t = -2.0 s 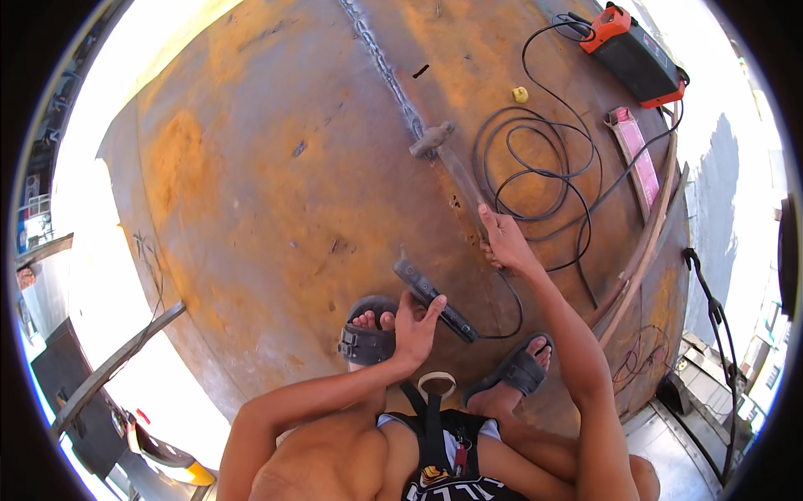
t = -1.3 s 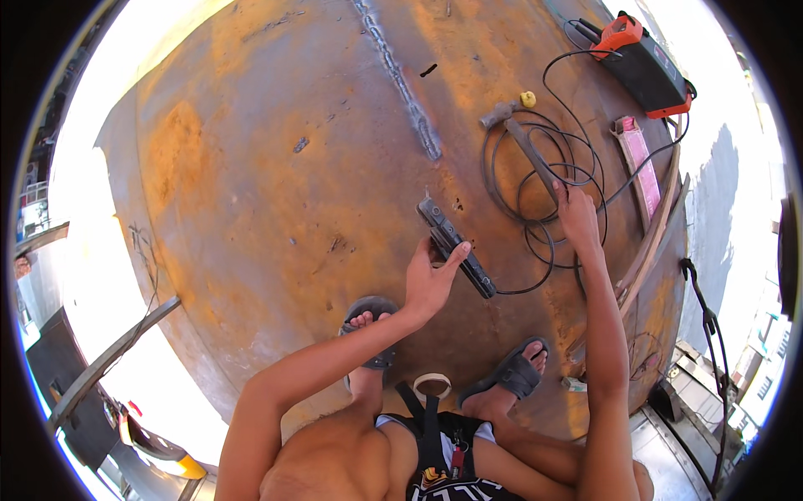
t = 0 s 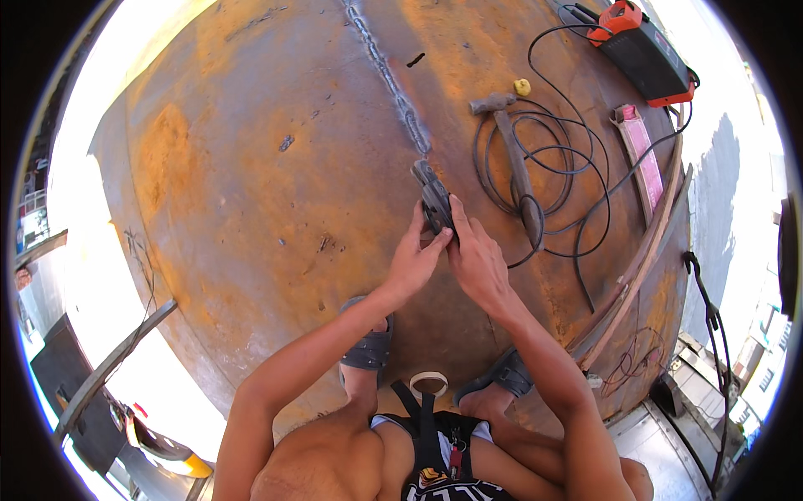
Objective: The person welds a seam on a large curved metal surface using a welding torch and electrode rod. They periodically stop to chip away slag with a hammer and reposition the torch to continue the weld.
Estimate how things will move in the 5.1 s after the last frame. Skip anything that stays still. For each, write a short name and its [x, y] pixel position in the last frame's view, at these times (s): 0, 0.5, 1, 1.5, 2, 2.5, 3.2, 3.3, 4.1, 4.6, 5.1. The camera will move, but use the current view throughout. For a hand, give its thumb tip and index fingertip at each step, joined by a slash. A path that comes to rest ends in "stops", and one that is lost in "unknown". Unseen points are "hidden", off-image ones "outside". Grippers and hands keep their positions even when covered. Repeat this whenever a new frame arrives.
black electrode holder (welding torch): [435, 204] [435, 201] [436, 200] [432, 199] [432, 200] [433, 203] [434, 202] [434, 202] [434, 202] [392, 228] [415, 272]
left hand: [449, 230]/[420, 199] [450, 225]/[421, 196] [449, 226]/[421, 197] [444, 225]/[416, 199] [442, 226]/[415, 202] [445, 225]/[418, 198] [445, 226]/[421, 196] [445, 225]/[422, 196] [443, 225]/[419, 199] [408, 230]/[396, 232] [425, 260]/[407, 254]
right hand: [448, 238]/[456, 196] [448, 237]/[456, 193] [448, 237]/[456, 193] [444, 240]/[452, 195] [445, 239]/[453, 196] [445, 240]/[453, 197] [445, 240]/[453, 196] [445, 240]/[453, 196] [446, 243]/[454, 197] [407, 285]/[417, 232] [512, 195]/[532, 200]

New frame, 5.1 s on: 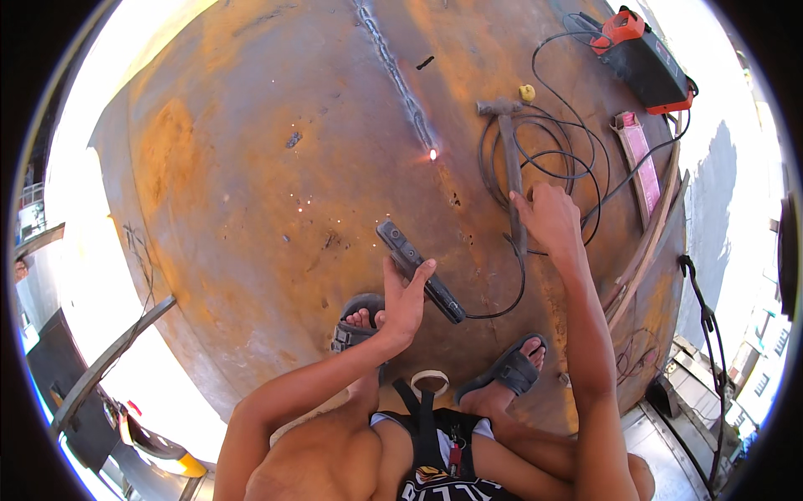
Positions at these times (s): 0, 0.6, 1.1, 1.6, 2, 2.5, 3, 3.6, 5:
hammer with wooden handle: [512, 160] [497, 171] [486, 161] [465, 183] [485, 176] [451, 193] [506, 173] [489, 184] [529, 321]
black electrode holder (welding torch): [419, 271] [433, 298] [437, 306] [431, 302] [429, 306] [428, 303] [428, 299] [421, 294] [252, 160]
coiled black welding cable: [542, 163] [542, 163] [542, 163] [542, 163] [542, 163] [542, 163] [542, 163] [542, 163] [496, 147]
left hand: [429, 259]/[411, 253] [444, 288]/[426, 283] [448, 299]/[428, 291] [445, 297]/[427, 290] [440, 298]/[422, 291] [441, 296]/[423, 292] [440, 290]/[422, 288] [430, 285]/[415, 283] [273, 136]/[269, 139]
right hand: [514, 197]/[533, 202] [508, 217]/[516, 188] [492, 223]/[505, 188] [483, 230]/[491, 196] [491, 227]/[506, 192] [475, 238]/[479, 203] [505, 229]/[518, 200] [495, 230]/[506, 196] [573, 361]/[563, 322]

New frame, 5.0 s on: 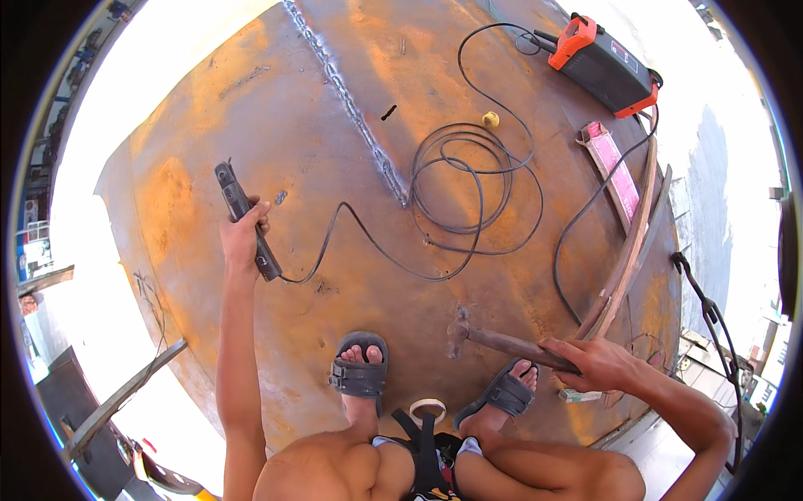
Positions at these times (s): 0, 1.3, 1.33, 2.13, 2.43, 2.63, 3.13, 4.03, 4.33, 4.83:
hammer with wooden handle: [508, 344] [489, 326] stops
black electrode holder (welding torch): [246, 219] [45, 232] [41, 236] [306, 283] [274, 283] [277, 291] [280, 292] [181, 314] [169, 308] [192, 301]
coiled black welding cable: [467, 182] [294, 185] [293, 182] [308, 140] stops
left hand: [261, 197]/[259, 199] [51, 229]/[36, 220] unknown
right hand: [560, 377]/[545, 341] [527, 343]/[527, 322] [527, 342]/[527, 321] [538, 290]/[535, 267] [514, 220]/[514, 210] [595, 154]/[592, 147] [602, 132]/[601, 131] [592, 126]/[594, 118] [584, 116]/[585, 110] [591, 132]/[590, 127]

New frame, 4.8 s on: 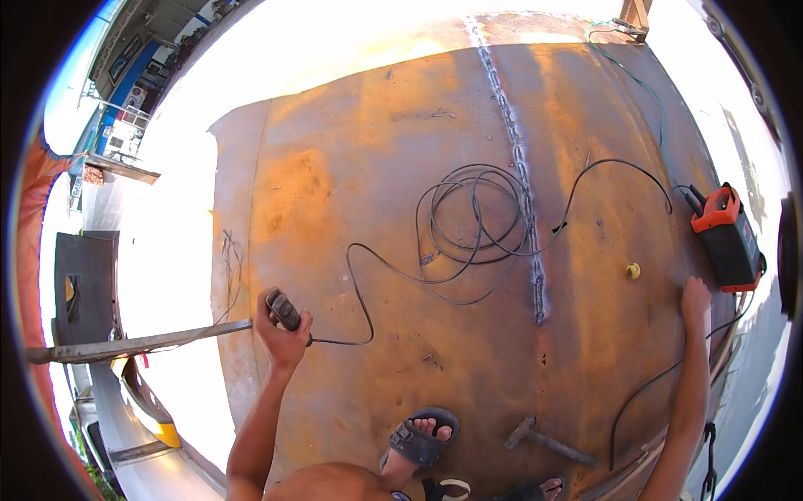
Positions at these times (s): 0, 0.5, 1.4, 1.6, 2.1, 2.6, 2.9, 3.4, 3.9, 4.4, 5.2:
black electrode holder (welding torch): [285, 312] [292, 320] [325, 351] [319, 350] [323, 349] [317, 352] [420, 297] hidden [733, 430] [689, 439] [584, 479]
coiled black welding cable: [474, 219] [474, 219] [474, 219] [474, 219] [474, 219] [474, 219] [474, 219] [502, 230] [651, 401] [640, 414] [640, 414]
thin electrode rod: hidden hidden [446, 324] [434, 302] [448, 260] [351, 209] [337, 157] [569, 231] [662, 278] [696, 300] [549, 424]
left hand: [298, 313]/[278, 297] [310, 312]/[282, 282] [360, 347]/[346, 345] [352, 347]/[340, 349] [353, 348]/[339, 348] [346, 341]/[326, 337] [407, 403]/[391, 322] [466, 186]/[428, 171] [645, 372]/[645, 381] [610, 429]/[593, 432] [545, 418]/[549, 409]
right hand: [688, 291]/[689, 286] [605, 207]/[602, 192] [366, 370]/[335, 350] [360, 368]/[333, 353] [354, 359]/[327, 345] [367, 352]/[344, 309] [401, 364]/[441, 294] unknown

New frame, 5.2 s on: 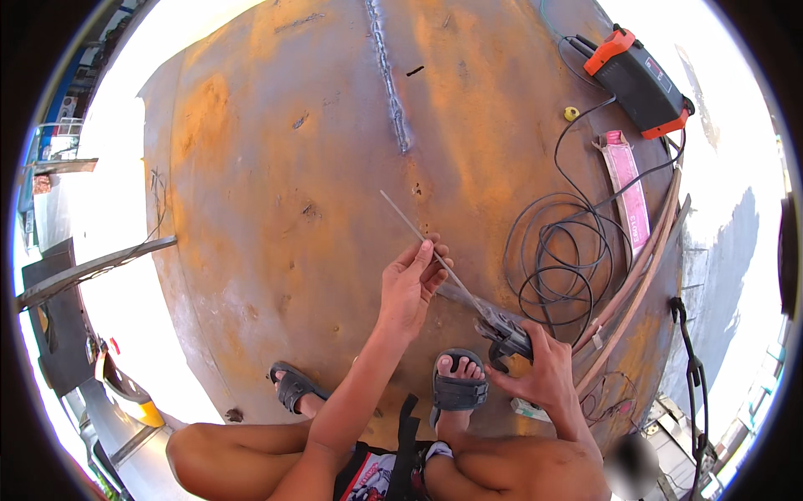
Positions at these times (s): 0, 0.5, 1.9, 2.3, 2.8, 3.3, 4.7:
hammer with wooden handle: [457, 296] [457, 296] [435, 270] [463, 205] [463, 173] [448, 183] [455, 165]
black electrode holder (welding torch): [507, 336] [496, 359] [456, 395] [439, 390] [442, 386] [425, 386] [376, 376]
thin electrode rod: [433, 252] [428, 267] [402, 295] [383, 292] [398, 274] [387, 270] [325, 263]
left hand: [424, 243]/[434, 238] [418, 257]/[430, 253] [480, 404]/[473, 393] [476, 407]/[464, 404] [472, 399]/[459, 398] [452, 411]/[425, 363] [377, 396]/[375, 343]
right hand: [491, 369]/[523, 326] [467, 394]/[500, 365] [440, 297]/[446, 297] [457, 226]/[473, 217] [461, 194]/[480, 196] [453, 210]/[472, 208] [452, 211]/[474, 210]

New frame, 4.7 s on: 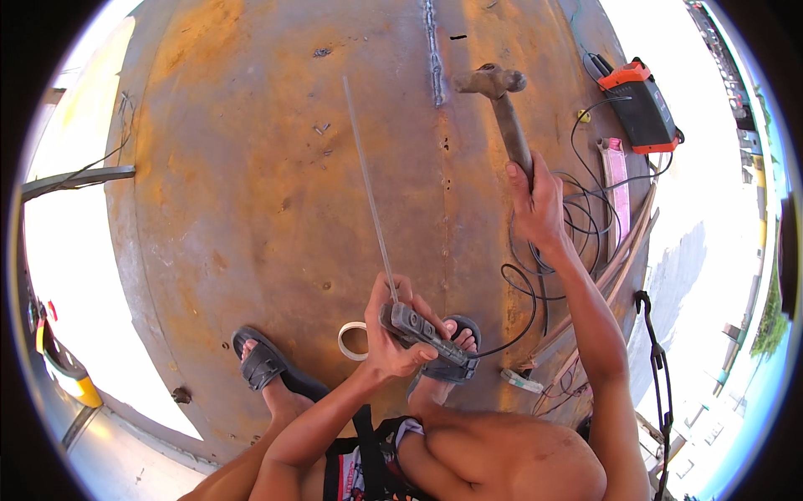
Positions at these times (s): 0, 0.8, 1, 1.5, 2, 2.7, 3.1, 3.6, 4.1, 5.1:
hammer with wooden handle: [509, 125] [496, 216] [464, 213] [511, 202] [491, 212] [548, 165] [611, 159] [594, 169] [631, 325] [609, 341]
black electrode holder (welding torch): [422, 333] [433, 342] [427, 342] [414, 341] [427, 344] [430, 331] [425, 323] [426, 333] [474, 327] [495, 259]
thin electrode rod: [370, 190] [389, 195] [378, 197] [361, 197] [372, 200] [381, 178] [370, 172] [374, 186] [478, 181] [463, 158]
left hand: [438, 355]/[409, 296] [441, 362]/[416, 304] [435, 361]/[412, 304] [424, 367]/[403, 303] [433, 361]/[408, 303] [438, 342]/[406, 292] [428, 339]/[401, 286] [431, 345]/[399, 293] [486, 336]/[454, 281] [526, 251]/[494, 241]
right hand: [509, 165]/[520, 171] [494, 233]/[506, 225] [481, 236]/[494, 227] [502, 232]/[516, 225] [497, 223]/[512, 219] [538, 186]/[536, 203] [558, 135]/[554, 156] [554, 190]/[555, 214] [615, 324]/[615, 327] [489, 293]/[514, 251]

